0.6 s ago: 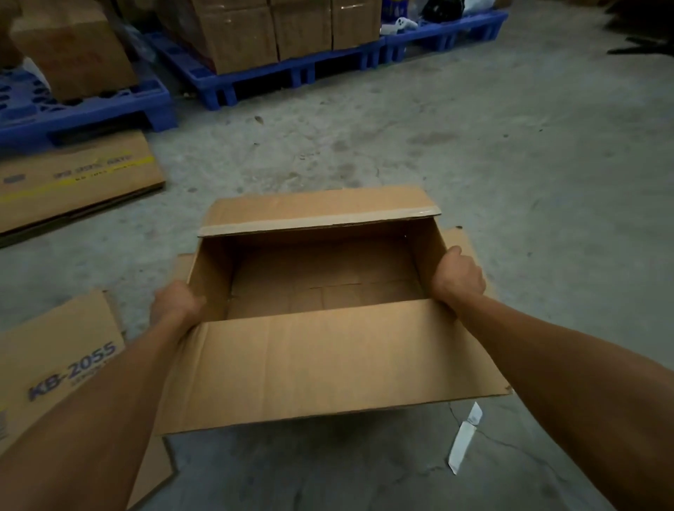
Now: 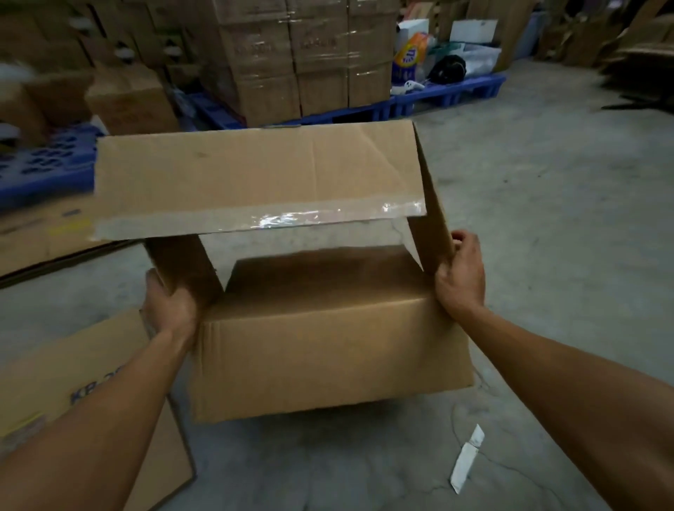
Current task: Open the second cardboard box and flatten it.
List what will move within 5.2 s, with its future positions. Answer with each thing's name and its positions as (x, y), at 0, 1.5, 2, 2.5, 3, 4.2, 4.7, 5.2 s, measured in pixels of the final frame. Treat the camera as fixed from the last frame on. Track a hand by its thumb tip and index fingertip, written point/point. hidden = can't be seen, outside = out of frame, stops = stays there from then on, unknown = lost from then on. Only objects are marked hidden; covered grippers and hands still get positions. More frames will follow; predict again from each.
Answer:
cardboard box with gray stripe (KB-2041): (311, 269) (325, 287) (287, 300) (255, 336) (268, 351) (118, 340) outside outside
left hand: (185, 282)/(178, 273) (212, 259)/(195, 254) (146, 266)/(128, 256) (117, 345)/(93, 346) (242, 394)/(232, 360) (74, 405)/(135, 345) outside outside
right hand: (442, 255)/(451, 234) (451, 233)/(472, 239) (409, 245)/(416, 251) (310, 324)/(313, 306) (312, 368)/(311, 346) (252, 319)/(249, 317) outside outside

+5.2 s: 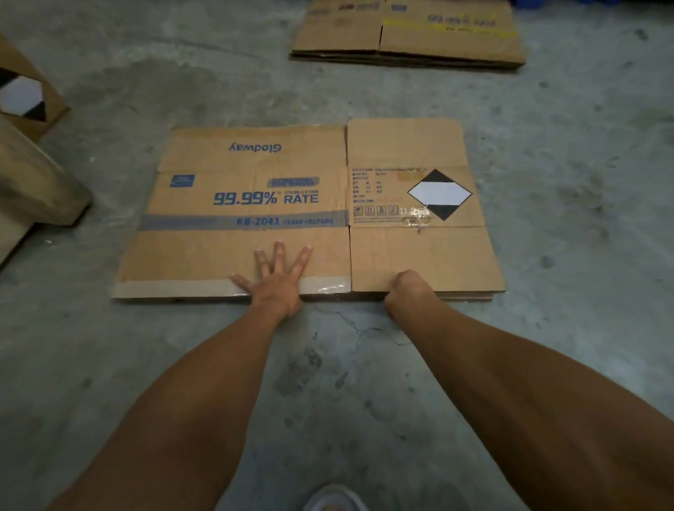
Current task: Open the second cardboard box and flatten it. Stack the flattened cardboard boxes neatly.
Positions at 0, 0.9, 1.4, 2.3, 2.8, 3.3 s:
cardboard box with gray stripe (KB-2041): (313, 209) (333, 156) (400, 156) outside outside (416, 3)
flattened cardboard box with yellow stripe (KB-2055): (316, 298) (320, 212) (391, 216) outside (420, 6) (408, 52)
left hand: (289, 300)/(308, 244) (198, 225)/(217, 257) (252, 167)/(260, 191) outside outside (360, 29)/(355, 43)
right hand: (385, 287)/(387, 288) (418, 178)/(421, 186) (488, 183)/(484, 193) outside outside (462, 35)/(462, 49)

